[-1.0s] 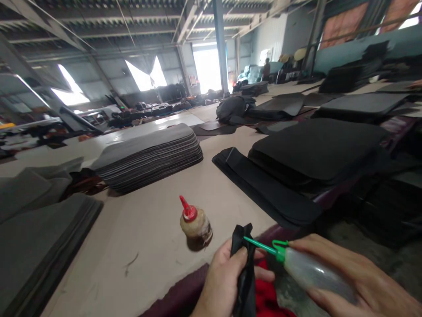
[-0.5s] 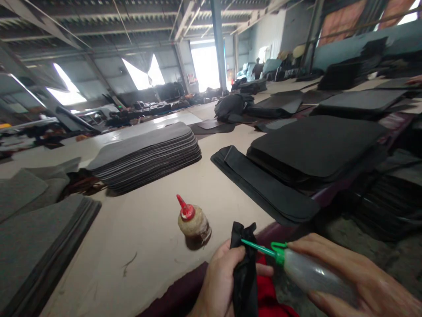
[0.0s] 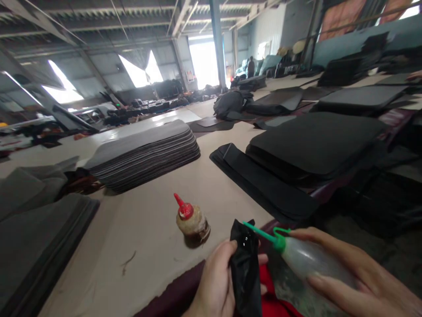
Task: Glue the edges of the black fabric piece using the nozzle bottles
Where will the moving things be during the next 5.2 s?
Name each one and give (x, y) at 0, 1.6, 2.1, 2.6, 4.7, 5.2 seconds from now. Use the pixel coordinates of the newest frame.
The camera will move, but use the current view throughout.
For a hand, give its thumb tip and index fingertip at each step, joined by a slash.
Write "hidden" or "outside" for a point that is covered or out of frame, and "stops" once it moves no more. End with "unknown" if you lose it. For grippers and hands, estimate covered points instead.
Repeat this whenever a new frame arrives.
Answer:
yellowish glue bottle with red nozzle: (192, 224) (192, 224) (192, 224) hidden hidden (303, 241)
black fabric piece: (245, 267) (233, 242) (192, 223) (185, 222) (329, 250) (357, 256)

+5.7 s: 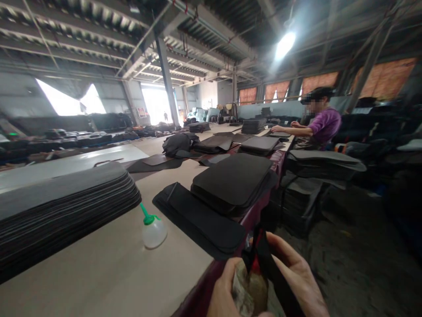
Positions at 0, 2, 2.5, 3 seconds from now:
black fabric piece: (272, 273) hidden hidden (304, 286)

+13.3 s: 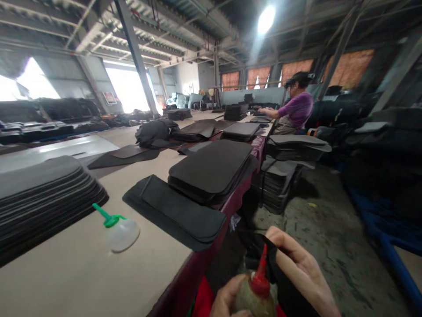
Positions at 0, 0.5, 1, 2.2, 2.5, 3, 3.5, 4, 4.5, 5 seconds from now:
yellowish glue bottle with red nozzle: hidden hidden (235, 279) (249, 294) (252, 297) (251, 290) (257, 299) (252, 290) (251, 289) (253, 294)
black fabric piece: (281, 280) (287, 278) (293, 275) (273, 274) (274, 274) (274, 273) (279, 276) (276, 269) (275, 270) (274, 253)

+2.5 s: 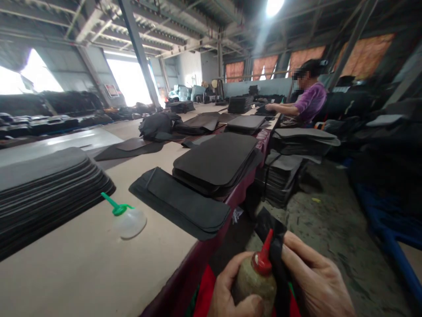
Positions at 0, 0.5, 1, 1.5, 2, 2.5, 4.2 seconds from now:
black fabric piece: (279, 262) (280, 262) (284, 265) (281, 258) (279, 259) (279, 244) (282, 251)
left hand: (259, 304)/(253, 258) (255, 303)/(244, 252) (259, 302)/(265, 269) (256, 295)/(258, 258) (256, 291)/(257, 255) (250, 285)/(264, 270) (252, 282)/(264, 271)
right hand: (270, 249)/(273, 254) (274, 246)/(272, 260) (275, 236)/(273, 248) (270, 241)/(275, 254) (272, 235)/(274, 246) (279, 230)/(283, 240) (279, 235)/(282, 241)

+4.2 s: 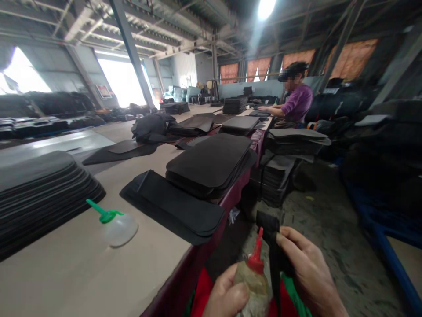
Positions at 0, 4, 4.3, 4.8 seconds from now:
yellowish glue bottle with red nozzle: (251, 284) hidden (251, 293) (242, 285)
black fabric piece: (276, 254) (274, 263) (275, 265) (279, 273)
right hand: (273, 238)/(276, 243) (270, 245)/(269, 248) (268, 245)/(269, 249) (274, 267)/(267, 253)

